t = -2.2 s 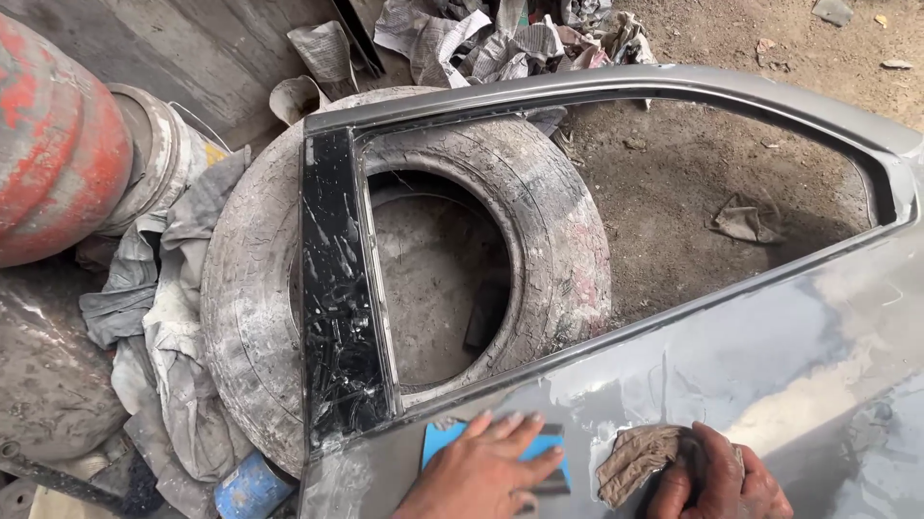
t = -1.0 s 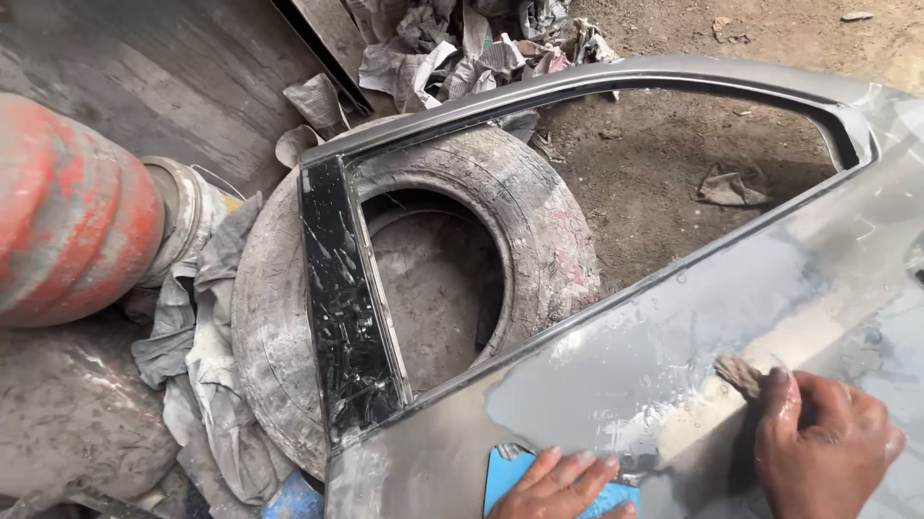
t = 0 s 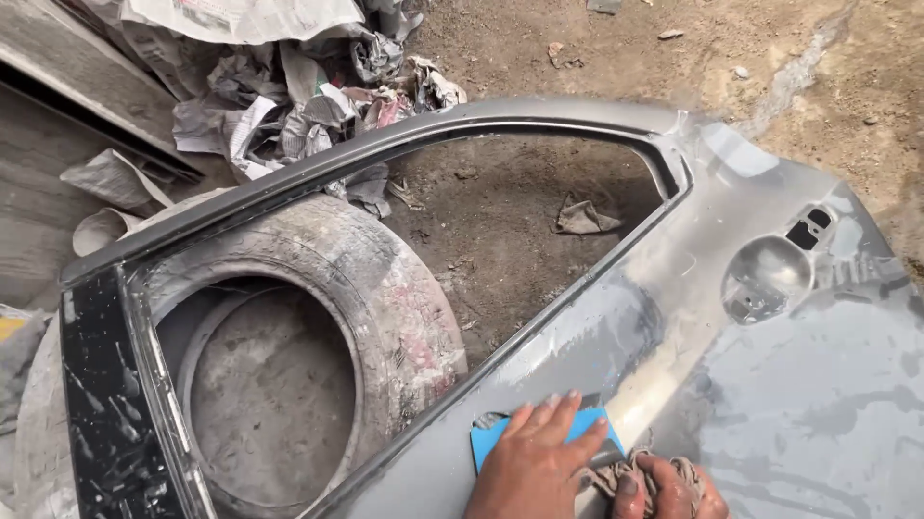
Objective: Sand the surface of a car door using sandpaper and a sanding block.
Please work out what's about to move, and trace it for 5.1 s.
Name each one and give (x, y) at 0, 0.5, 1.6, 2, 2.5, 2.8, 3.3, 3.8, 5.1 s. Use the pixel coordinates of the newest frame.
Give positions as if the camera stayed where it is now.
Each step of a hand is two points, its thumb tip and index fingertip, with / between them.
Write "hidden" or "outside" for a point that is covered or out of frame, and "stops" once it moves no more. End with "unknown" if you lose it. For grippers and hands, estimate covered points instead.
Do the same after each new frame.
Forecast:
blue sanding block wrapped in sandpaper: (546, 440) (596, 377) (594, 282) (619, 299) (600, 286) (607, 360) (620, 377) (642, 376) (548, 338)
crumpled wet brown rag: (635, 479) (651, 479) (596, 493) (624, 500) (635, 487) (639, 488) (656, 477) (653, 484) (602, 461)
left hand: (580, 446)/(595, 399) (611, 404)/(629, 342) (632, 313)/(638, 288) (666, 340)/(675, 316) (642, 321)/(648, 298) (645, 385)/(651, 351) (659, 390)/(653, 350) (678, 371)/(660, 343) (602, 384)/(581, 349)
right hand: (637, 468)/(651, 460) (623, 474)/(638, 461) (600, 504)/(616, 479) (614, 506)/(632, 485) (618, 491)/(638, 477) (637, 486)/(657, 470) (631, 472)/(651, 459) (629, 477)/(647, 465) (633, 467)/(640, 449)

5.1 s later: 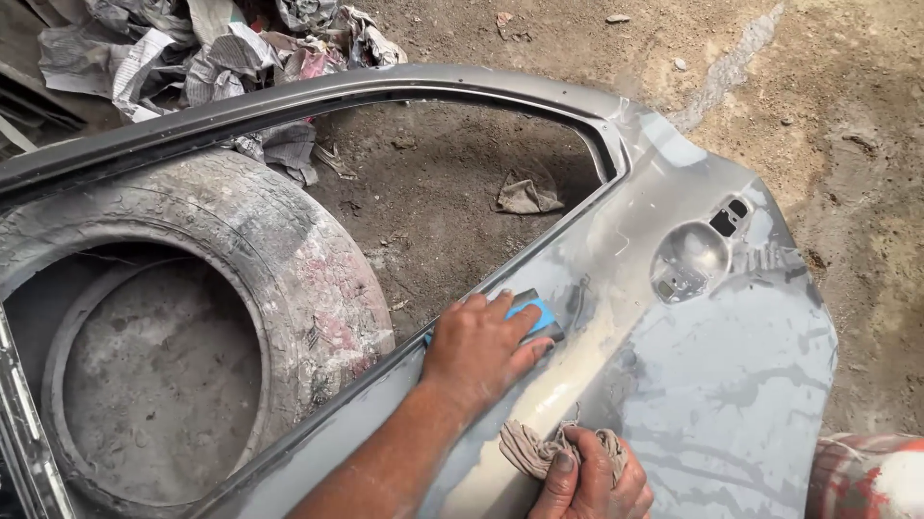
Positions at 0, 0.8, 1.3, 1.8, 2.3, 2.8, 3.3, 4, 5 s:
blue sanding block wrapped in sandpaper: (505, 326) outside outside outside (446, 489) (389, 464) (351, 492) outside outside
crumpled wet brown rag: (556, 450) (604, 480) (585, 480) (571, 482) (589, 470) (548, 485) (549, 492) (563, 490) (552, 474)
left hand: (557, 373)/(539, 337) outside outside outside outside/(469, 508) outside/(433, 465) outside/(388, 504) outside outside
right hand: (585, 455)/(594, 438) (613, 468)/(628, 462) (601, 476)/(613, 469) (598, 468)/(606, 464) (609, 470)/(620, 465) (585, 468)/(597, 459) (583, 480)/(597, 475) (598, 482)/(611, 472) (601, 483)/(609, 472)

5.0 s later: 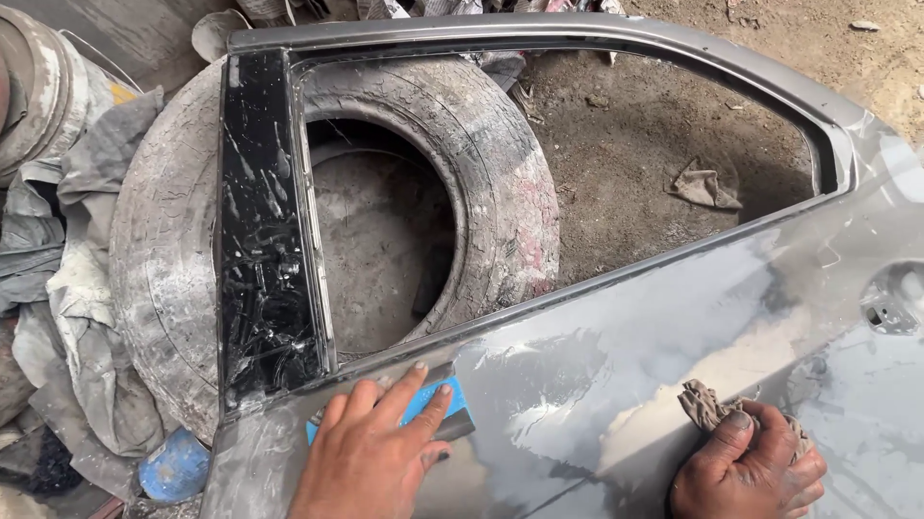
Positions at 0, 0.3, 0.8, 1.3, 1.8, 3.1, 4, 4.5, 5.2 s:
blue sanding block wrapped in sandpaper: (393, 418) (395, 427) (521, 362) (567, 339) (606, 364) (265, 410) (285, 391) (277, 398) (270, 398)
crumpled wet brown rag: (729, 412) (733, 427) (746, 421) (719, 422) (743, 427) (592, 509) stops
left hand: (444, 477)/(448, 416) (435, 476)/(439, 421) (553, 436)/(556, 373) (606, 416)/(603, 359) (664, 424)/(657, 371) (330, 416)/(307, 359) (351, 415)/(326, 351) (341, 413)/(320, 353) (333, 412)/(310, 351)
right hand: (746, 441)/(751, 436) (749, 439)/(751, 440) (757, 430)/(761, 434) (726, 431)/(731, 430) (745, 428)/(749, 435) (432, 486)/(467, 412) (731, 284)/(797, 280) (402, 406)/(492, 362) (525, 368)/(583, 309)

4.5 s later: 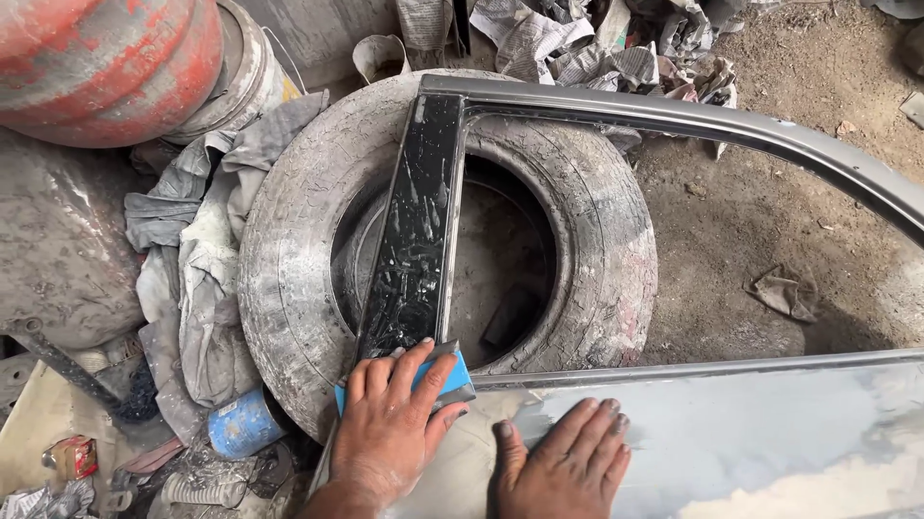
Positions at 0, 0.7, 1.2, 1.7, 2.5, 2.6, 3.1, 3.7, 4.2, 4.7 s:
blue sanding block wrapped in sandpaper: (407, 382) (402, 380) (405, 378) (407, 379) (403, 381) (404, 378) (399, 375) (392, 375) outside outside
left hand: (460, 411)/(452, 352) (456, 409)/(445, 347) (457, 409)/(446, 349) (462, 407)/(449, 347) (459, 408)/(450, 347) (460, 407)/(450, 346) (455, 404)/(445, 345) (444, 404)/(430, 345) outside/(522, 496) outside
right hand: (508, 421)/(602, 403) (626, 417)/(689, 376) (457, 490)/(513, 408) (828, 402)/(853, 388) (487, 458)/(564, 417) (481, 491)/(546, 431) outside/(700, 515) outside/(509, 516) outside outside

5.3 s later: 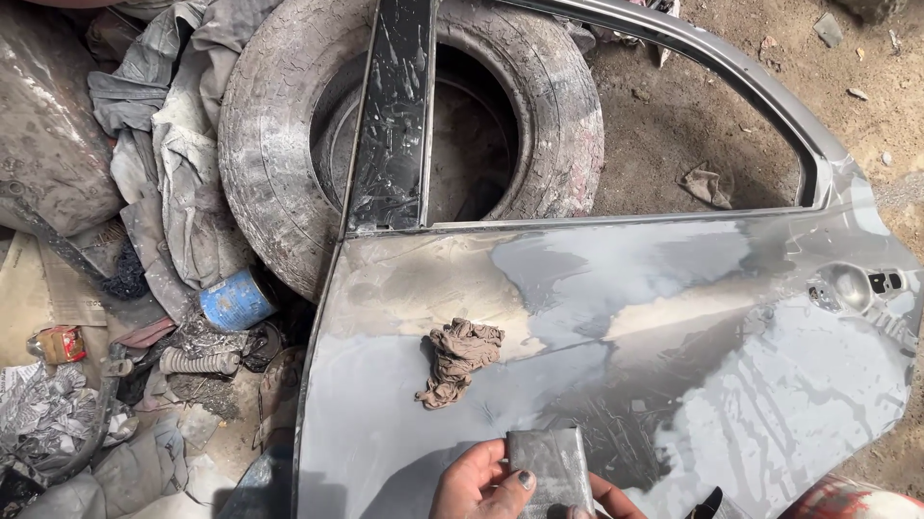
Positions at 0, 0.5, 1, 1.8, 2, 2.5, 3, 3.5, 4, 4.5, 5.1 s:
blue sanding block wrapped in sandpaper: (549, 470) (580, 505) (601, 425) (551, 318) (531, 249) (501, 269) (575, 268) (488, 267) (485, 269) (471, 283) (477, 321)
crumpled wet brown rag: (461, 360) (461, 360) (461, 360) (518, 234) (482, 218) (405, 183) (408, 185) (407, 190) stops
left hand: (527, 483)/(526, 456) (542, 495)/(540, 470) (556, 442)/(530, 343) (528, 243)/(516, 237) (437, 212)/(414, 181) (430, 198)/(412, 162) (423, 203)/(409, 166) (428, 198)/(411, 163) (421, 200)/(405, 163) stops
right hand: (586, 486)/(577, 472) (620, 485)/(595, 462) (592, 433)/(627, 385) (513, 321)/(511, 279) (509, 283)/(496, 246) (499, 279)/(497, 245) (536, 264)/(575, 249) (498, 262)/(537, 254) (499, 267)/(537, 251) (487, 281)/(523, 260) (463, 333)/(486, 296)

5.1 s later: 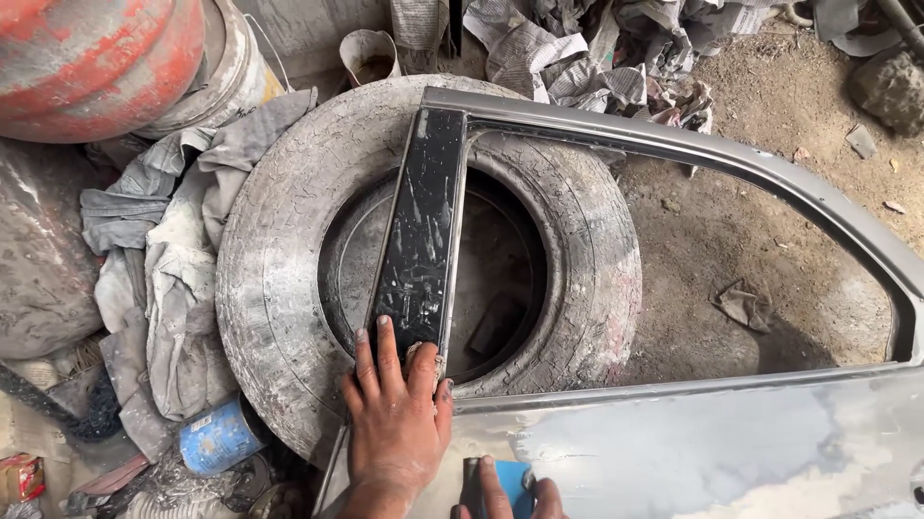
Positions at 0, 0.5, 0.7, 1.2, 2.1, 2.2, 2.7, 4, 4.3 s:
blue sanding block wrapped in sandpaper: (500, 490) (552, 497) (565, 470) (548, 460) outside (561, 497) (555, 478) (645, 472) (635, 453)
right hand: (482, 504)/(511, 457) (532, 500)/(533, 474) (555, 488)/(534, 456) (525, 482)/(510, 446) outside/(519, 511) (532, 518)/(507, 493) (554, 507)/(513, 461) (616, 485)/(621, 443) (636, 444)/(686, 459)

